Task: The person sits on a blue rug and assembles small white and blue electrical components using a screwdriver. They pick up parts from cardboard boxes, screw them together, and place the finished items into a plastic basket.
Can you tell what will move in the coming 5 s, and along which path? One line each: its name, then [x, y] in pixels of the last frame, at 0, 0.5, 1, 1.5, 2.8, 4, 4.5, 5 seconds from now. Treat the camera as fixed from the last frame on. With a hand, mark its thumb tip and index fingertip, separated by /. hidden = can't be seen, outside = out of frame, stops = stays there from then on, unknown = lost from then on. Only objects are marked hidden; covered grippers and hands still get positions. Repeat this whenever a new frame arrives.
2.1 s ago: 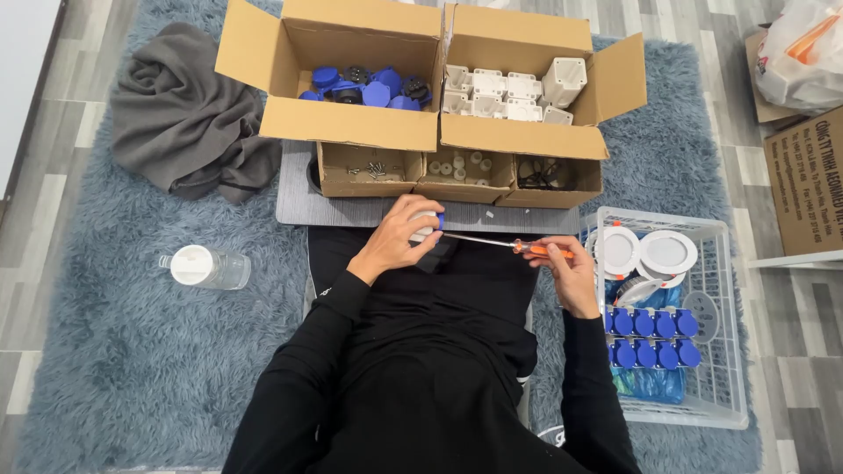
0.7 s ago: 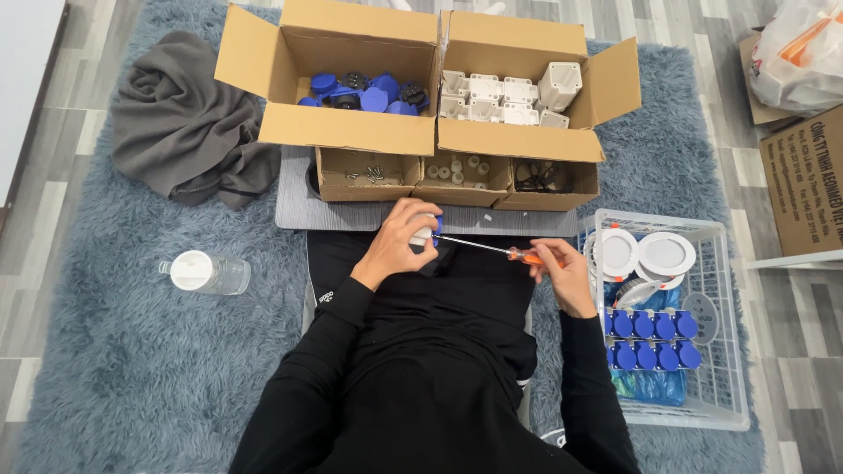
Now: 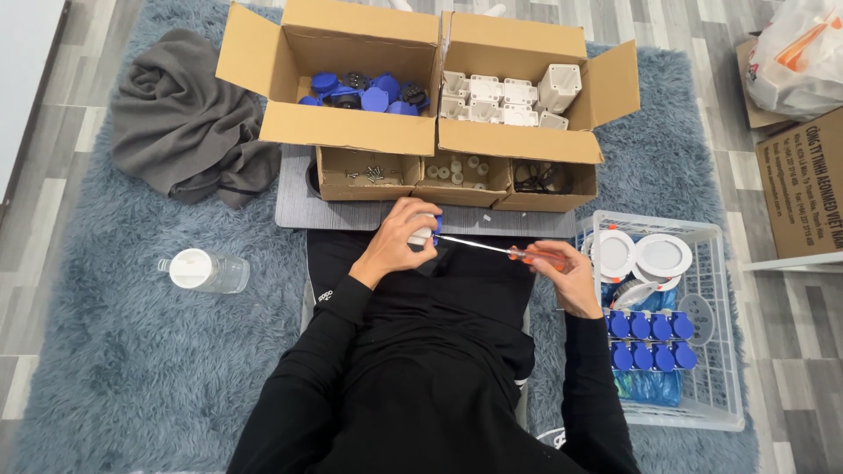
left hand: [431, 240]/[433, 230] [432, 239]/[435, 230] [431, 239]/[441, 223] [432, 239]/[445, 219] [433, 241]/[446, 221] [433, 239]/[446, 219] [441, 237]/[448, 221] [438, 220]/[435, 218]
right hand: [531, 260]/[537, 240] [537, 255]/[536, 242] [542, 246]/[532, 242] [537, 261]/[538, 249] [543, 250]/[535, 244] [535, 263]/[535, 251] [538, 265]/[539, 251] [549, 262]/[549, 250]

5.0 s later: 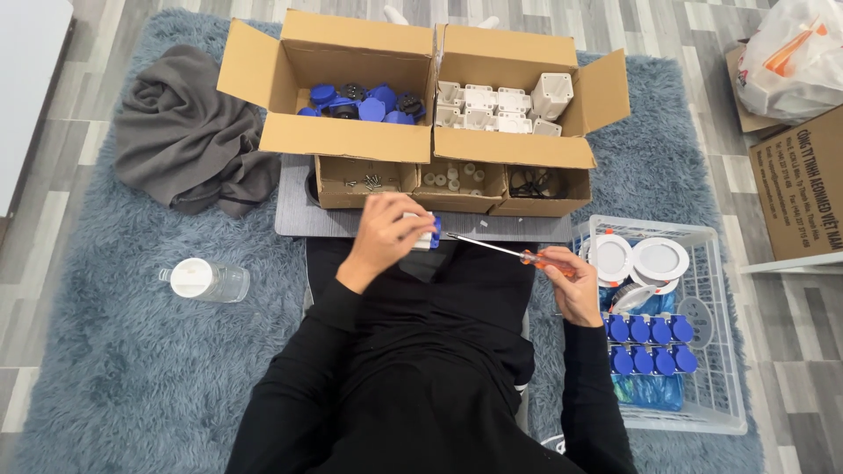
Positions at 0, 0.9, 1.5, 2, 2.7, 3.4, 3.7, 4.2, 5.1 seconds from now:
left hand: [436, 224]/[432, 223] [437, 242]/[438, 214] [434, 244]/[437, 214] [433, 241]/[432, 232] [432, 240]/[434, 229] stops
right hand: [546, 265]/[546, 253] [554, 264]/[552, 247] [562, 256]/[552, 247] [556, 256]/[547, 248] [551, 251]/[542, 246] [538, 248]/[530, 244] [526, 263]/[528, 251] [531, 256]/[532, 241] [533, 256]/[523, 250]

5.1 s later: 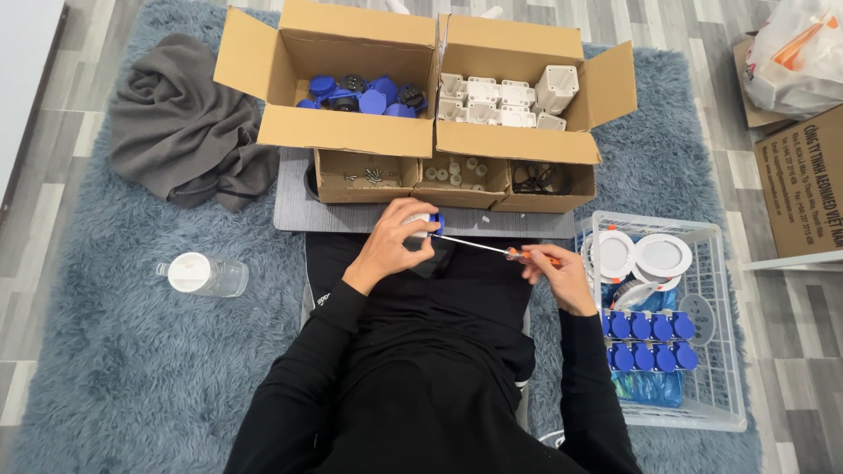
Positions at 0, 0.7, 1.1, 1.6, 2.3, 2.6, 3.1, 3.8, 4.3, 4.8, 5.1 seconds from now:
orange-handled screwdriver: [503, 252] [511, 251] [521, 250] [518, 240] [507, 255] [508, 254] [505, 252] stops
small metal screw: hidden [442, 233] [391, 177] hidden hidden hidden hidden hidden hidden hidden hidden
left hand: [428, 239]/[436, 229] [436, 229]/[441, 226] [388, 177]/[384, 183] [438, 234]/[435, 198] [437, 238]/[439, 233] [444, 240]/[440, 228] [439, 236]/[441, 225] stops
right hand: [534, 251]/[525, 246] [547, 253]/[536, 247] [557, 263]/[552, 249] [564, 253]/[561, 243] [556, 254]/[550, 250] [553, 255]/[547, 250] [552, 254]/[545, 248] [531, 260]/[533, 249] [529, 257]/[532, 247] [529, 254]/[530, 242] [532, 253]/[522, 251]

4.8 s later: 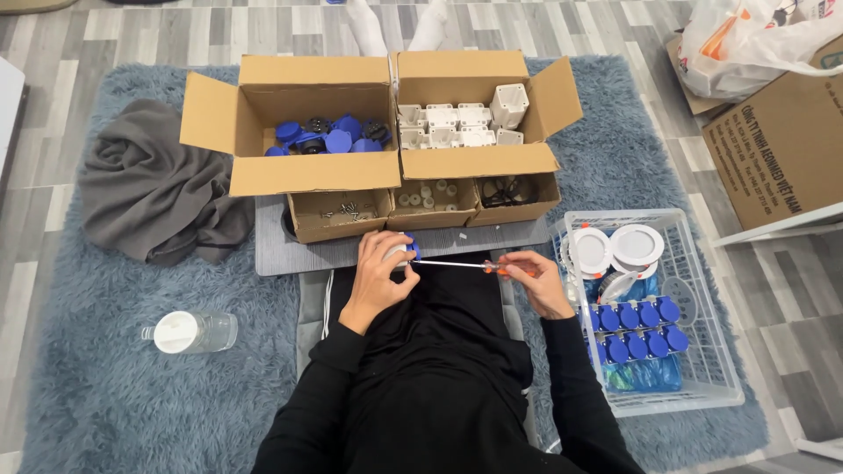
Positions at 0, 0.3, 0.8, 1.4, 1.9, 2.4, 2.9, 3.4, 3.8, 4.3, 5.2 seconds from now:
orange-handled screwdriver: [479, 266] [480, 270] [484, 269] [492, 274] [433, 317] [422, 330] [427, 322] stops
blue and black socket cap: [414, 249] [413, 248] [415, 250] [414, 240] [418, 250] [418, 250] [414, 245] [414, 250] [404, 248] [405, 248] [420, 296]
small metal screw: hidden hidden hidden [422, 264] [371, 222] hidden hidden hidden hidden hidden hidden
left hand: [409, 265]/[415, 257] [410, 266]/[416, 258] [414, 263]/[416, 256] [417, 261]/[424, 259] [365, 222]/[367, 225] [354, 219]/[355, 224] [410, 272]/[421, 240] [411, 272]/[426, 244] [412, 269]/[419, 241] [410, 267]/[419, 242] [431, 318]/[424, 298]
right hand: [507, 266]/[506, 255] [510, 264]/[501, 264] [516, 268]/[508, 264] [528, 271]/[516, 269] [462, 309]/[453, 306] [427, 335]/[420, 322] [381, 373]/[379, 373] [380, 367]/[376, 367] [380, 366]/[376, 366] [381, 367]/[378, 366] [436, 275]/[427, 274]

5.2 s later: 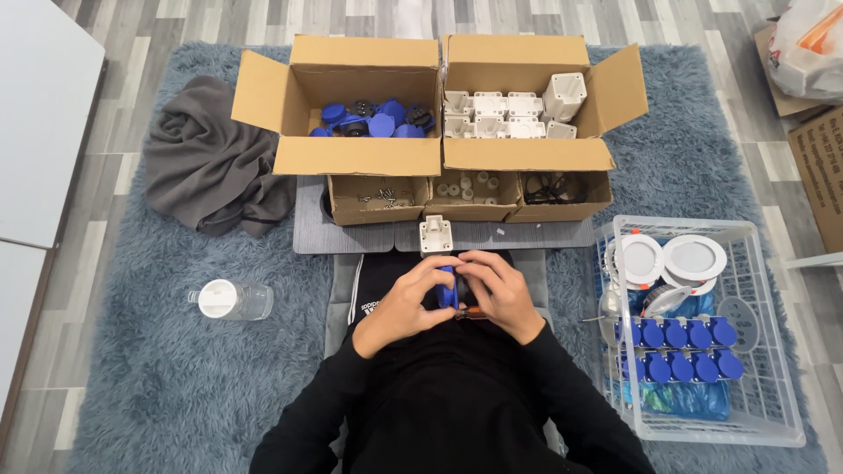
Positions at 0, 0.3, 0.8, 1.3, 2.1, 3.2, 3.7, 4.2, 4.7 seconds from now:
orange-handled screwdriver: [464, 313] [464, 313] [464, 313] [464, 313] [481, 296] [467, 289] [467, 299] [461, 305] [458, 308]
blue and black socket cap: [448, 287] [425, 270] [417, 281] [410, 277] [375, 267] [390, 271] [391, 273] [385, 275] [383, 277]
thin black gasket: [460, 284] [487, 251] [581, 188] hidden hidden hidden hidden hidden hidden
left hand: [457, 311]/[452, 290] [441, 285]/[430, 272] [437, 295]/[411, 275] [414, 276]/[404, 261] [352, 258]/[372, 250] [400, 257]/[402, 260] [405, 257]/[406, 267] [400, 255]/[401, 270] [395, 256]/[398, 273]
right hand: [467, 268]/[457, 266] [510, 245]/[500, 243] [600, 181]/[592, 175] [494, 328]/[494, 306] [507, 314]/[503, 300] [495, 307]/[493, 296] [487, 316]/[485, 304] [479, 323]/[475, 310] [480, 322]/[471, 315]

